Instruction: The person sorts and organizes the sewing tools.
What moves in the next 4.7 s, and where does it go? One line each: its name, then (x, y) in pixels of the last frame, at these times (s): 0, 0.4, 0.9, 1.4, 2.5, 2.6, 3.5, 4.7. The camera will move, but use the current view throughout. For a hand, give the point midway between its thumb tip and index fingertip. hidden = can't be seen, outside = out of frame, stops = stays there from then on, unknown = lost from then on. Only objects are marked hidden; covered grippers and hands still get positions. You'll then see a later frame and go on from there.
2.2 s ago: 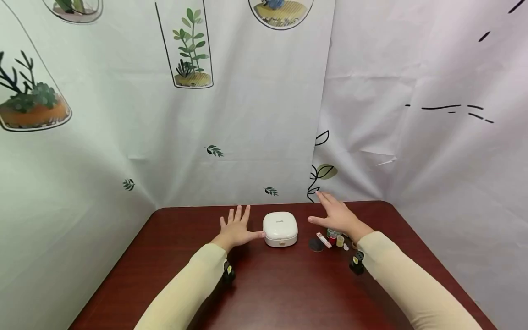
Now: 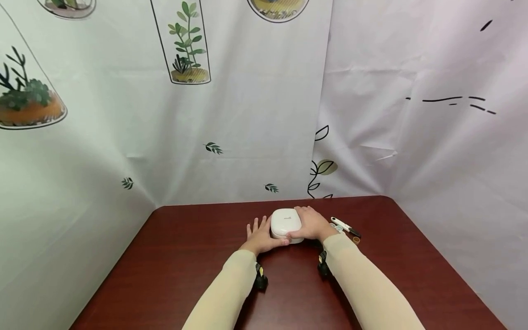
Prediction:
right hand: (288, 223) (288, 222) (287, 223) (289, 218) (290, 211) (290, 210) (301, 195) (303, 198)

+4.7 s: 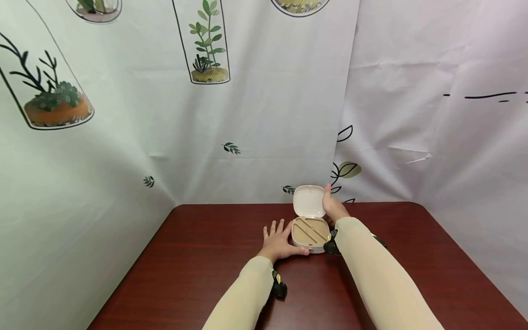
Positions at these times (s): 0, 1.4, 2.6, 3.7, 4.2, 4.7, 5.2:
left hand: (298, 237) (298, 237) (292, 238) (301, 229) (309, 236) stops
right hand: (322, 201) (321, 221) (308, 235) stops

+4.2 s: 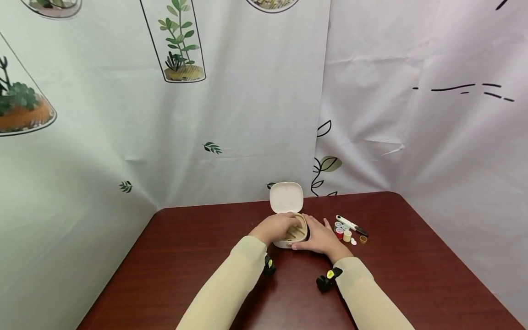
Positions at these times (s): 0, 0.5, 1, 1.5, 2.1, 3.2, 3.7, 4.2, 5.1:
beige divider tray: (292, 229) (293, 229) (292, 225) (283, 224) (261, 225) (252, 228) (254, 224) (254, 221) (249, 219)
left hand: (293, 231) (291, 234) (291, 233) (280, 230) (259, 232) (247, 237) (251, 231) (251, 227) (267, 220)

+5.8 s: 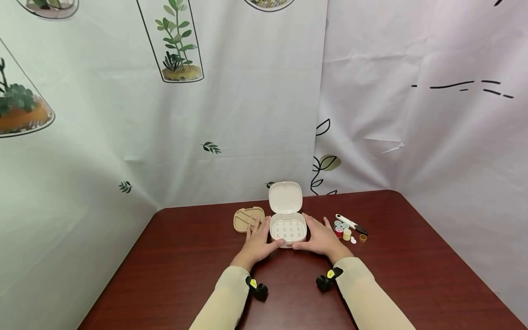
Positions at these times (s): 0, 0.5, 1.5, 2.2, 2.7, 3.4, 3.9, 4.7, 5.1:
dark green thread spool: (337, 225) (337, 224) (337, 222) (336, 221) (318, 216) (294, 211) (282, 215) (278, 221) (278, 222)
right hand: (293, 231) (303, 220) (335, 223) (334, 222) (316, 216) (290, 212) (277, 216) (273, 223) (273, 223)

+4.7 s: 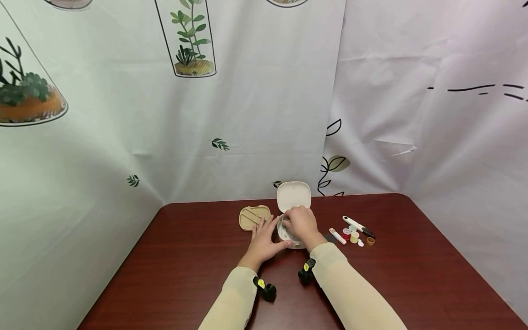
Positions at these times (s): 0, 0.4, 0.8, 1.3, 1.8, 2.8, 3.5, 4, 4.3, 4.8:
light green thread spool: (352, 229) (352, 229) (352, 229) hidden hidden (353, 227) (353, 227) (353, 224) (348, 222) (332, 216)
right hand: (279, 222) (280, 222) (286, 215) (318, 211) (342, 220) (349, 230) (349, 229) (351, 227) (347, 221) (330, 214)

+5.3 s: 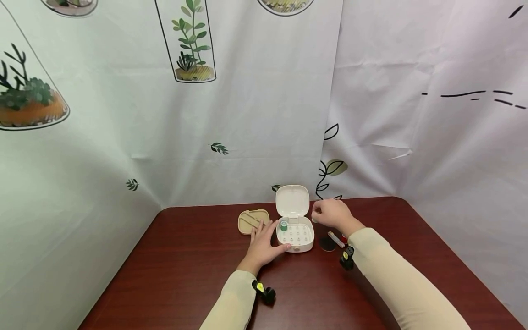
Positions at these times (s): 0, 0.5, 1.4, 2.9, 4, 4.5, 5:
light green thread spool: (315, 219) (302, 219) (290, 224) stops
right hand: (314, 217) (298, 219) (286, 226) (313, 213) (346, 235) (351, 241) (354, 237)

